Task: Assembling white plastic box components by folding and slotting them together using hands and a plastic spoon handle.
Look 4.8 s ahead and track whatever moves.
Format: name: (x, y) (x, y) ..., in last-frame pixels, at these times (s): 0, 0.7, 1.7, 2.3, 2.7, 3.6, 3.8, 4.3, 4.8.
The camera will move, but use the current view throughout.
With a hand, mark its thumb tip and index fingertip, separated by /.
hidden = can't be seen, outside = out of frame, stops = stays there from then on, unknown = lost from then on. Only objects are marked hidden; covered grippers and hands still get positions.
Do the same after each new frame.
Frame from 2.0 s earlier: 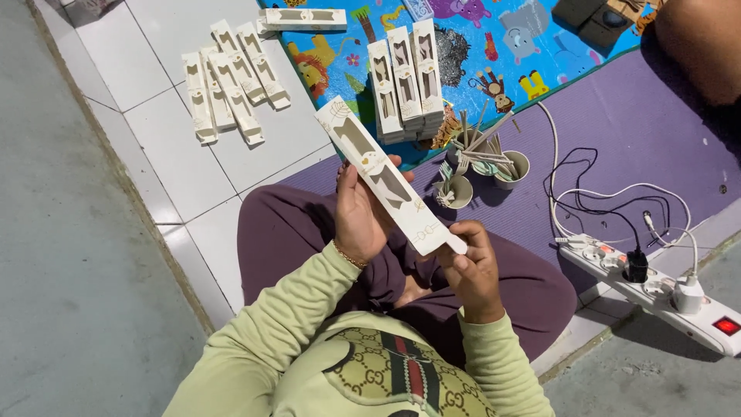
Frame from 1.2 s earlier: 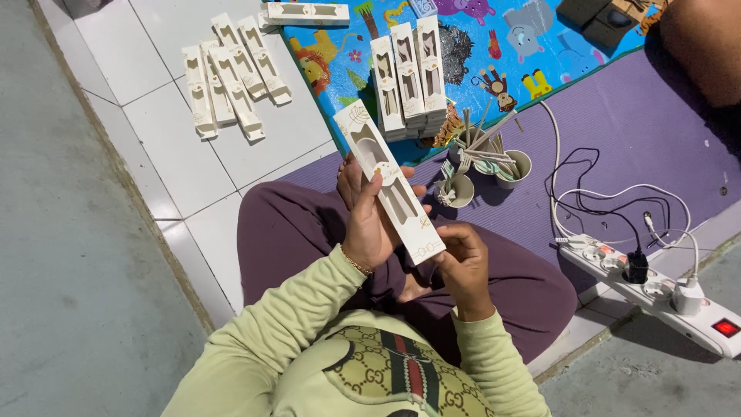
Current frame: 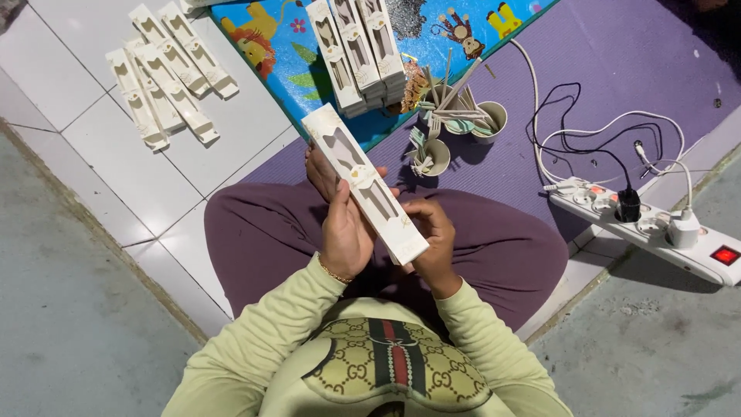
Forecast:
white windowed cutlery box: (366, 184) (366, 180) (371, 214) (361, 211) (328, 197) (345, 190) (345, 186) (345, 174) (338, 164)
pale plastic spoon: (369, 191) (368, 184) (373, 217) (362, 214) (330, 200) hidden hidden hidden hidden
pale plastic fork: hidden hidden hidden hidden hidden (431, 167) (476, 157) (456, 183) (454, 203)
left hand: (339, 182)/(361, 163) (337, 172)/(358, 154) (316, 176)/(315, 151) (302, 163)/(298, 150) (263, 154)/(256, 146) (282, 166)/(281, 152) (279, 162)/(274, 142) (272, 152)/(262, 132) (262, 150)/(243, 129)
right hand: (387, 229)/(403, 208) (386, 221)/(401, 204) (391, 269)/(407, 223) (386, 281)/(395, 216) (393, 250)/(389, 201) (431, 176)/(429, 171) (468, 158)/(464, 152) (455, 193)/(449, 186) (461, 207)/(450, 192)

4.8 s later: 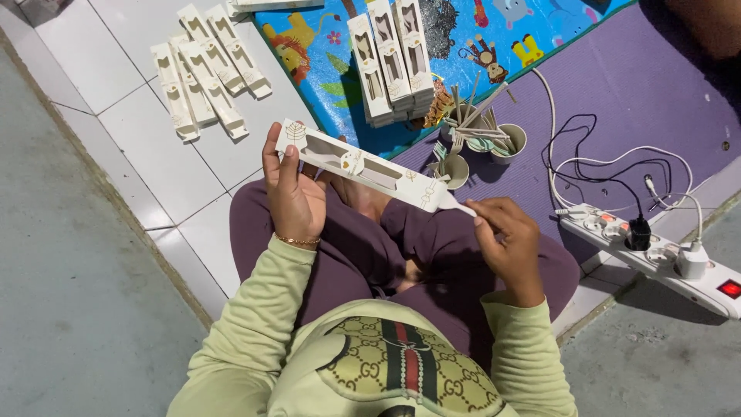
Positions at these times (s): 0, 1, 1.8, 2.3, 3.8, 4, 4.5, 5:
white windowed cutlery box: (360, 166) (353, 173) (371, 180) (369, 183) (364, 182) (364, 183) (341, 171) (343, 177)
pale plastic fork: (470, 212) (454, 227) (441, 213) (439, 224) (427, 223) (430, 222) (405, 224) (387, 221)
left hand: (289, 146)/(272, 124) (279, 147)/(265, 126) (314, 156)/(287, 128) (350, 170)/(285, 127) (345, 167)/(288, 133) (329, 158)/(287, 135) (297, 117)/(270, 116) (267, 130)/(266, 117)
right hand: (476, 216)/(467, 201) (463, 232)/(453, 219) (466, 225)/(470, 212) (464, 236)/(472, 216) (475, 260)/(465, 233) (477, 257)/(470, 231) (449, 263)/(446, 241) (428, 264)/(428, 242)

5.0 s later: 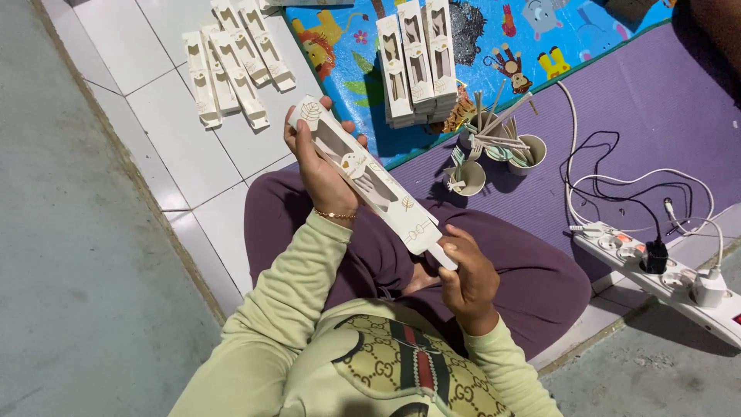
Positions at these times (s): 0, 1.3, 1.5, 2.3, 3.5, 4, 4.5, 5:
white windowed cutlery box: (365, 175) (405, 194) (401, 192) (395, 189) (362, 171) (364, 175) (413, 193) (425, 199)
pale plastic fork: (405, 222) (411, 202) (401, 193) hidden hidden hidden hidden hidden
pale plastic chopstick: hidden hidden hidden hidden (501, 134) (514, 133) (502, 171) (486, 183)
left hand: (295, 123)/(294, 110) (348, 147)/(339, 126) (345, 146)/(334, 127) (329, 145)/(321, 124) (344, 155)/(336, 138) (351, 160)/(342, 141) (404, 178)/(401, 149) (420, 184)/(413, 158)
right hand: (443, 269)/(445, 246) (434, 239)/(438, 224) (437, 246)/(436, 227) (430, 254)/(440, 221) (527, 153)/(533, 141) (541, 135)/(538, 131) (568, 171)/(554, 163) (530, 183)/(516, 172)

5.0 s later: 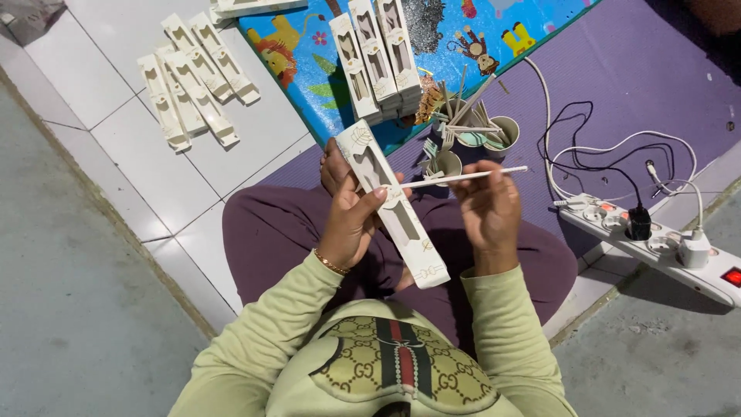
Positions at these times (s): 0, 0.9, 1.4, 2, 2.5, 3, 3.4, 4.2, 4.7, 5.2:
white windowed cutlery box: (391, 204) (342, 183) (348, 195) (289, 164) (326, 178) (324, 177) (335, 179) (354, 188) (361, 188) (361, 187)
pale plastic chopstick: (456, 178) (410, 196) (382, 220) (408, 237) (386, 233) (377, 223) (368, 205) hidden hidden hidden
left hand: (382, 190)/(375, 164) (333, 172)/(316, 150) (342, 179)/(322, 151) (262, 156)/(238, 141) (304, 169)/(280, 147) (306, 173)/(280, 148) (318, 176)/(288, 150) (336, 182)/(310, 157) (342, 184)/(317, 159) (350, 189)/(328, 164)
right hand: (499, 173)/(484, 164) (421, 226)/(405, 226) (401, 240)/(391, 250) (421, 260)/(421, 271) (398, 243)/(397, 252) (415, 259)/(395, 227) (411, 251)/(403, 225) (388, 250)/(399, 212) (389, 231)/(399, 211) (396, 221)/(401, 211)

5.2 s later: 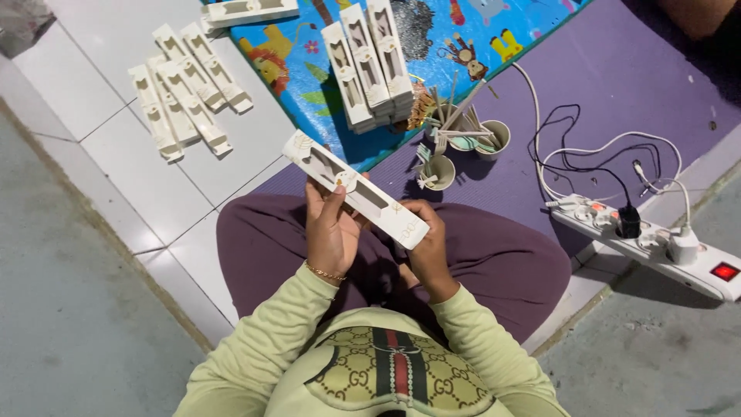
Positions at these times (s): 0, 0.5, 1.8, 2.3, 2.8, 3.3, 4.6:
white windowed cutlery box: (355, 189) (335, 186) (362, 212) (371, 219) (373, 209) (355, 193) (308, 169)
pale plastic chopstick: hidden (469, 134) (465, 164) (436, 198) (449, 184) (425, 204) (422, 190)
left hand: (344, 191)/(322, 167) (325, 181)/(301, 158) (355, 198)/(362, 188) (366, 204)/(375, 193) (364, 200)/(372, 182) (338, 189)/(346, 161) (291, 170)/(293, 152)
right hand: (392, 222)/(396, 212) (486, 143)/(491, 134) (506, 173)/(504, 164) (474, 191)/(468, 183) (436, 188)/(419, 183) (422, 212)/(418, 228) (476, 213)/(466, 198)

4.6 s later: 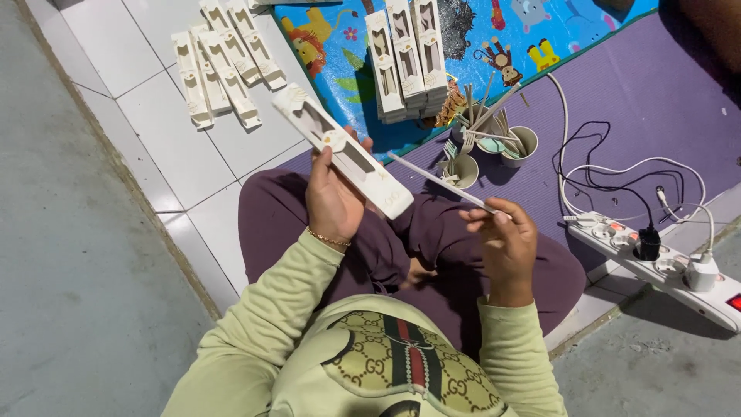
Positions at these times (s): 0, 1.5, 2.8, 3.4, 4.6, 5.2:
white windowed cutlery box: (343, 152) (350, 162) (356, 173) (361, 176) (369, 183) (376, 185)
pale plastic chopstick: (449, 186) (400, 194) hidden hidden hidden hidden
left hand: (327, 150)/(329, 133) (332, 161)/(324, 137) (334, 169)/(351, 148) (342, 173)/(347, 154) (349, 180)/(348, 158) (353, 178)/(351, 156)
right hand: (501, 215)/(492, 199) (432, 231)/(424, 217) (408, 235)/(411, 229) (408, 235)/(421, 222) (416, 235)/(421, 210) (416, 237)/(417, 213)

